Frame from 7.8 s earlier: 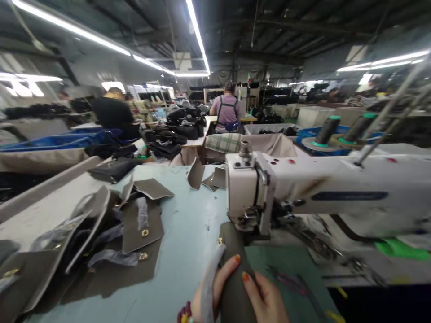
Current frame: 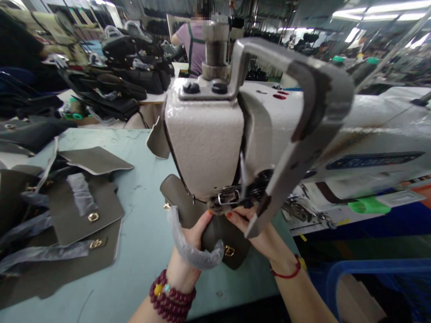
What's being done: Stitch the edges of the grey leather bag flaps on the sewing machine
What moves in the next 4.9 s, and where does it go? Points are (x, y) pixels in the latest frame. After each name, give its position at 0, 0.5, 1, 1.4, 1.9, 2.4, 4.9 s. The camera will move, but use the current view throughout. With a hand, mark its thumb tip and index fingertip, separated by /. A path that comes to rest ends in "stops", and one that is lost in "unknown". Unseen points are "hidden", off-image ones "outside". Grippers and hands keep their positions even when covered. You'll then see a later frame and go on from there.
grey leather bag flap with plastic-wrapped handle: (205, 224) (206, 230) (204, 230) (192, 228) (195, 229) (195, 229) (180, 226)
right hand: (227, 212)/(229, 229) (223, 219)/(221, 233) (217, 220)/(217, 235) (211, 225)/(211, 237) (214, 231)/(212, 251) (216, 231)/(212, 252) (226, 223)/(222, 232)

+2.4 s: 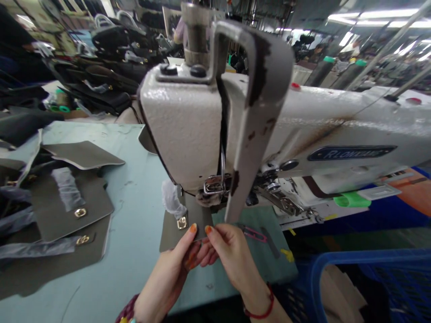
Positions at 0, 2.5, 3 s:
grey leather bag flap with plastic-wrapped handle: (185, 223) (172, 220) (167, 219)
left hand: (199, 227)/(200, 249) (215, 228)/(208, 220) (189, 228)/(194, 200)
right hand: (206, 224)/(202, 245) (217, 217)/(213, 226) (202, 209)/(207, 230)

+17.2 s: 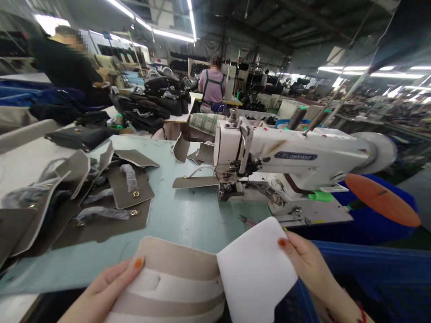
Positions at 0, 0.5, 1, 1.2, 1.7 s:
grey leather bag flap with plastic-wrapped handle: (202, 283) (190, 273) (198, 287) (204, 292) (205, 301)
right hand: (279, 236)/(280, 253) (242, 246)/(234, 230) (237, 257)/(229, 269) (241, 260)/(234, 277) (241, 271)/(237, 291)

